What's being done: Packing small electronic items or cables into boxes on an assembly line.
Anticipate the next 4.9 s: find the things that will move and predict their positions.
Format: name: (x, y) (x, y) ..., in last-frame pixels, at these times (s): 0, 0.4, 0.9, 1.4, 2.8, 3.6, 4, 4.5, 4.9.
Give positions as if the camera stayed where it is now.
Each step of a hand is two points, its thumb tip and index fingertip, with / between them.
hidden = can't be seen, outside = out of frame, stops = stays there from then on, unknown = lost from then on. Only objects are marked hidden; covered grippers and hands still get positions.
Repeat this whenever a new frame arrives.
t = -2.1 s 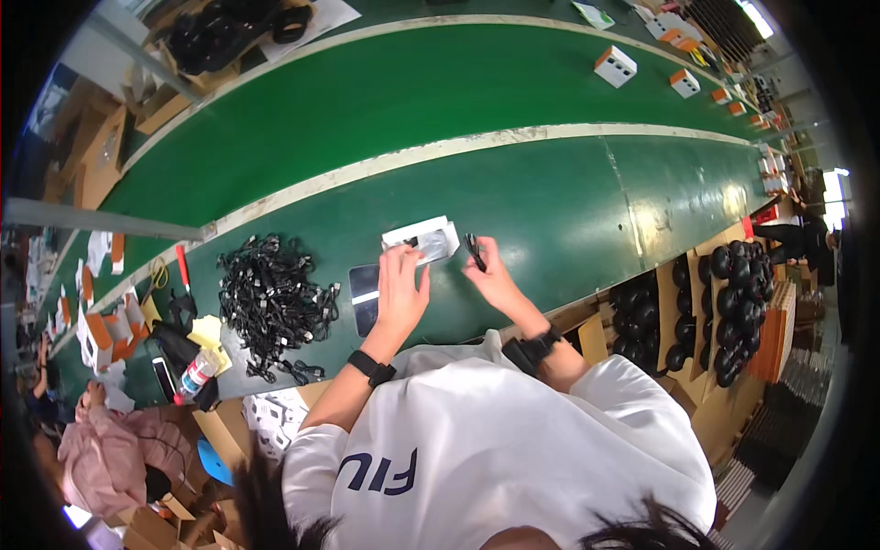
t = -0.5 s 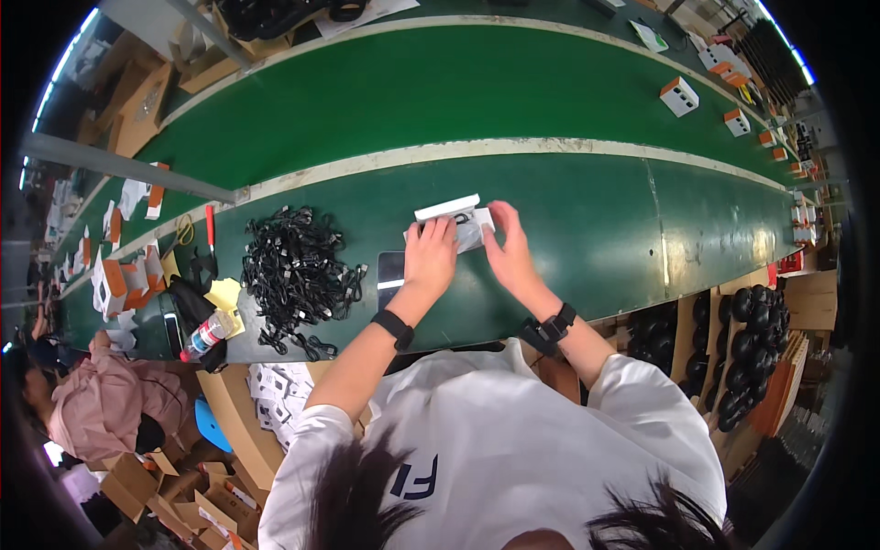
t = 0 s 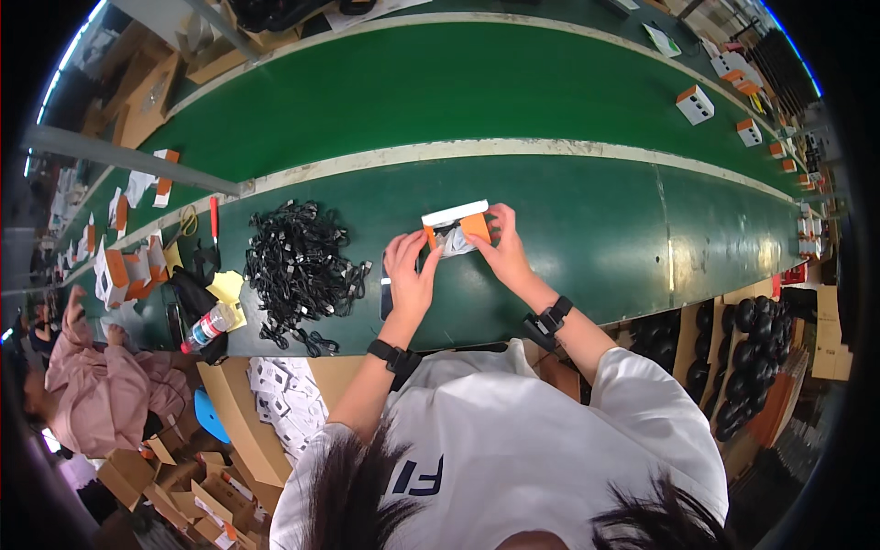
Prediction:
white and orange product box: (457, 230) (460, 230) (460, 233) (457, 235) (589, 78) stops
white and orange product box: hidden hidden hidden hidden (181, 158) (181, 158) (181, 158) (201, 140) (207, 140)
coiled black USB cable: hidden hidden hidden hidden hidden (208, 166) (166, 166) (189, 138) (237, 98)
left hand: (438, 254)/(425, 237) (443, 254)/(437, 242) (447, 258)/(449, 238) (450, 268)/(455, 244) (229, 253)/(227, 252) (205, 177)/(205, 172) (180, 161)/(180, 175) (202, 143)/(190, 146) (235, 114)/(231, 112)
right hand: (472, 236)/(483, 209) (478, 237)/(478, 210) (484, 251)/(472, 231) (480, 255)/(473, 239) (598, 108)/(589, 96) (564, 146)/(554, 136) (516, 144)/(507, 137) (393, 123)/(384, 120) (380, 121)/(372, 118)

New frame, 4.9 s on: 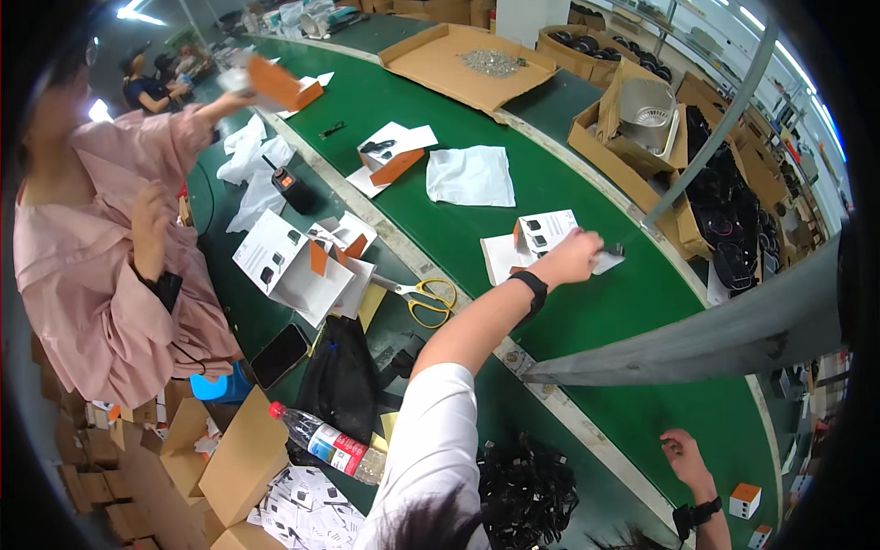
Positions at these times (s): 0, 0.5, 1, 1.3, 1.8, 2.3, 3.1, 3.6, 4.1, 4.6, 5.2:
white and orange product box: (545, 241) (413, 195) (458, 217) hidden hidden hidden hidden hidden hidden hidden hidden
coiled black USB cable: (613, 250) (468, 177) (433, 273) (365, 466) (318, 509) (323, 515) hidden hidden (428, 524) (424, 512) (433, 537)
small white instruction leaflet: (606, 261) (559, 283) (482, 316) (416, 487) (356, 520) (365, 523) (351, 507) hidden hidden hidden hidden
left hand: (590, 258)/(591, 250) (456, 190)/(457, 188) (446, 314)/(430, 312) (387, 487)/(378, 483) (331, 520)/(325, 523) (344, 525)/(335, 528) (336, 509)/(326, 503) (458, 528)/(419, 508) (446, 523)/(412, 506) (428, 511)/(417, 504) (428, 533)/(421, 530)
right hand: (665, 449)/(664, 440) (678, 457)/(677, 447) (629, 529)/(626, 517) outside outside outside outside outside outside outside outside

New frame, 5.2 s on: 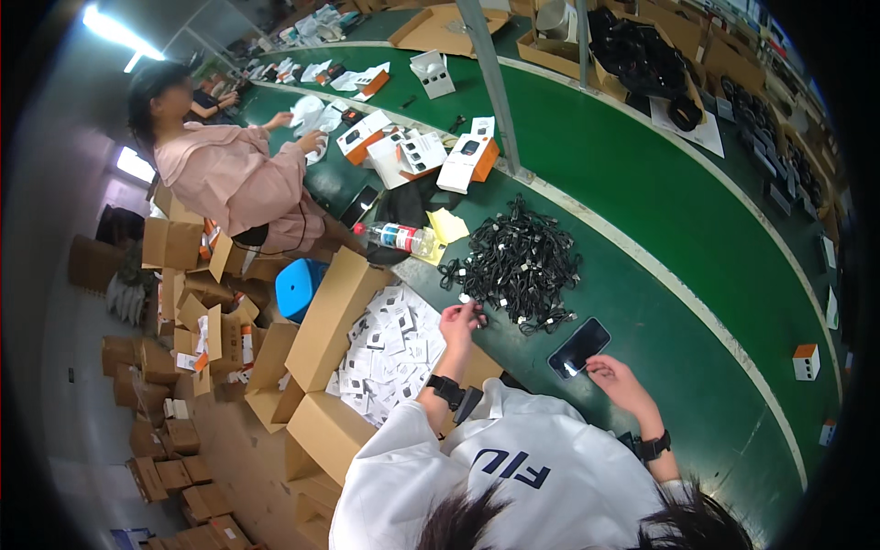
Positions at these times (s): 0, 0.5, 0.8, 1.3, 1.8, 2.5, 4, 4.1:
coiled black USB cable: (473, 309) (580, 325) (624, 317) (555, 166) hidden hidden (549, 331) (551, 330)
small white instruction leaflet: (483, 128) (483, 128) (483, 128) (483, 128) (504, 134) (448, 242) hidden hidden
coiled black USB cable: (457, 124) (457, 124) (457, 124) (479, 110) (491, 103) (362, 166) (458, 250) (443, 260)
left hand: (468, 302)/(463, 305) (555, 312)/(554, 308) (453, 171)/(453, 173) (467, 137)/(456, 134) (471, 141)/(461, 140) (341, 188)/(336, 193) (445, 273)/(428, 263) (440, 272)/(424, 265)
right hand: (590, 376)/(587, 362) (584, 337)/(579, 328) (614, 321)/(618, 320) (543, 174)/(550, 170) (500, 155)/(511, 137) (456, 258)/(456, 257) (535, 339)/(535, 339) (539, 337)/(539, 337)

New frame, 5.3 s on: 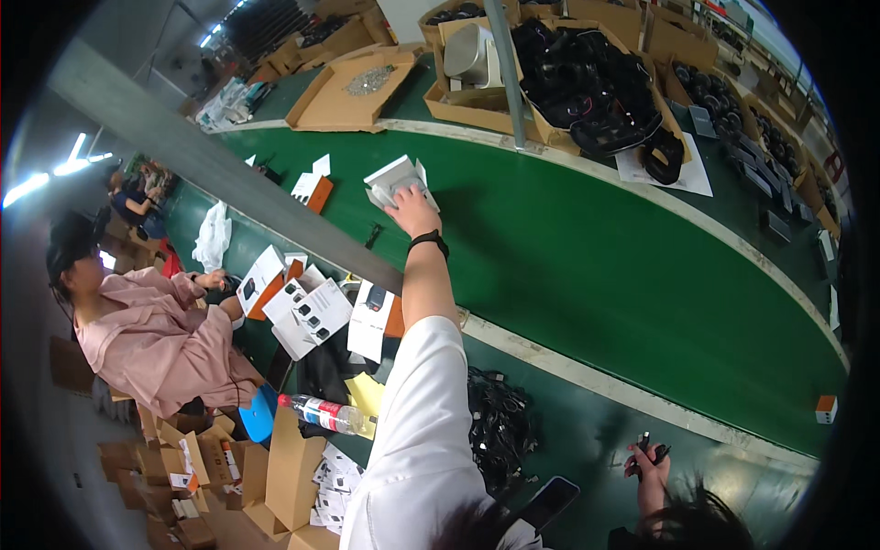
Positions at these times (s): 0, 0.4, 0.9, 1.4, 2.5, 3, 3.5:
coiled black USB cable: (660, 452) (659, 471) (690, 513) hidden (700, 480) (690, 477) (683, 500)
coiled black USB cable: (642, 447) (641, 461) (679, 507) (676, 454) hidden hidden hidden
white and orange product box: (400, 188) (507, 226) (684, 485) (696, 481) (703, 486) (698, 489) (693, 492)
left hand: (418, 203)/(410, 192) (520, 236)/(521, 232) (659, 481)/(668, 480) (655, 479)/(671, 461) (662, 463)/(675, 453) (655, 469)/(666, 458) (647, 475)/(669, 464)
right hand: (638, 449)/(650, 456) (636, 469)/(650, 476) (678, 509)/(682, 519) (686, 464)/(685, 458) (690, 477)/(696, 473) (676, 467)/(687, 478) (669, 489)/(687, 498)

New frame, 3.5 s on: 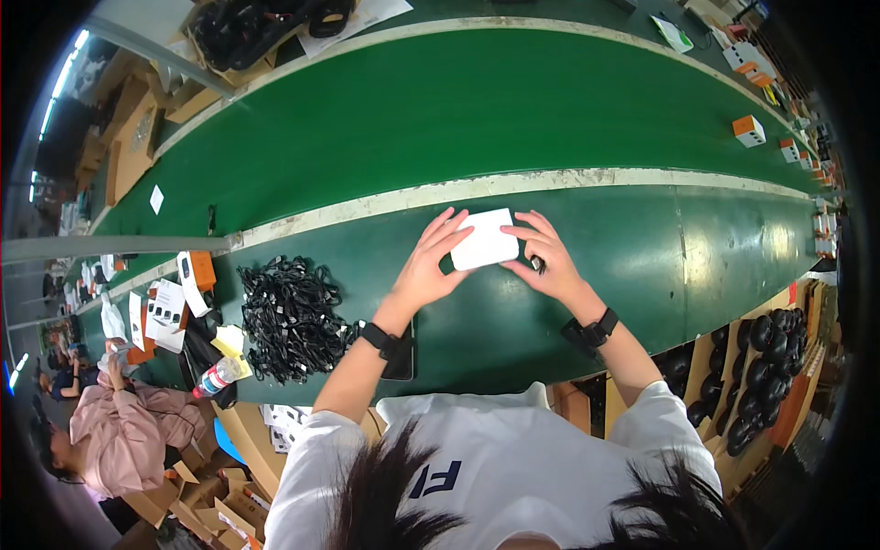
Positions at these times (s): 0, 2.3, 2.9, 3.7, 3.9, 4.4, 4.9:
coiled black USB cable: (538, 264) (562, 238) (555, 251) (599, 269) (600, 281) (474, 227) (296, 273)
white and orange product box: (483, 239) (484, 223) (482, 227) (519, 102) (535, 101) (555, 103) (555, 103)
coiled black USB cable: (212, 219) (212, 219) (212, 219) (212, 219) (212, 219) (318, 184) (314, 277)
left hand: (463, 259)/(475, 234) (479, 256)/(488, 235) (484, 261)/(496, 237) (515, 117)/(509, 80) (527, 118)/(514, 76) (290, 185)/(281, 188) (271, 274)/(266, 278)
right hand: (509, 262)/(538, 259) (520, 235)/(544, 230) (517, 241)/(538, 240) (573, 255)/(591, 266) (578, 267)/(595, 276) (447, 237)/(469, 237) (295, 281)/(293, 260)

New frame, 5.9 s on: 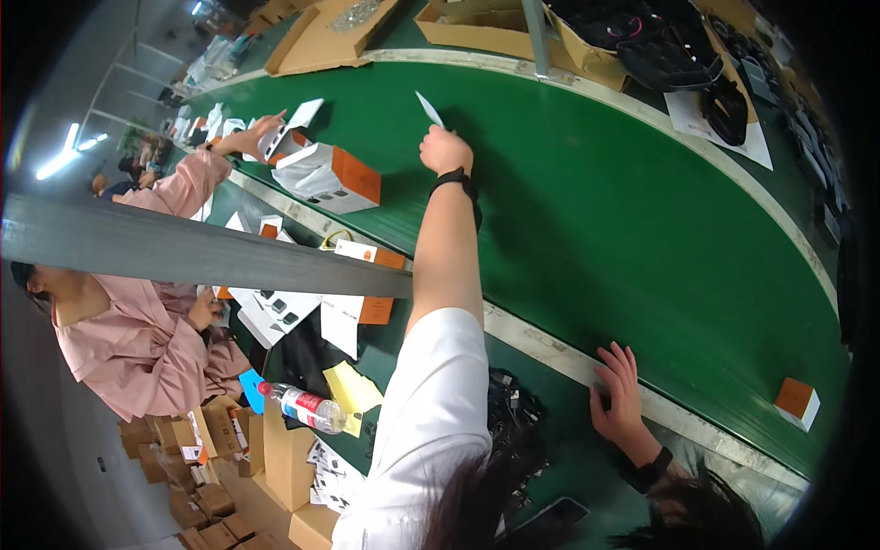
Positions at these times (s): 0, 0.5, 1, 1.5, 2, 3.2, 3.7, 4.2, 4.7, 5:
small white instruction leaflet: (429, 110) (416, 424) (395, 433) (396, 435) (396, 435) (396, 435) (396, 435) (396, 435) hidden hidden
white and orange product box: (330, 179) (330, 179) (330, 179) (363, 176) (276, 202) outside (673, 535) (669, 542) (671, 523) (663, 543)
coiled black USB cable: hidden hidden (552, 449) (647, 462) (653, 473) hidden (674, 533) hidden hidden hidden
left hand: (461, 133)/(438, 140) (407, 423)/(390, 420) (370, 424)/(354, 403) (338, 181)/(323, 177) (241, 218)/(246, 237) (629, 548)/(642, 541) (652, 535)/(654, 528) outside/(656, 543) (653, 524)/(655, 520) (643, 541)/(652, 532)
right hand: (599, 389)/(599, 369) (556, 428)/(543, 407) (563, 459)/(561, 442) (645, 482)/(648, 477) (648, 491)/(650, 478) (653, 549)/(668, 538) (676, 540)/(677, 533) (661, 540)/(660, 536) (654, 532)/(658, 523) (654, 547)/(656, 539)

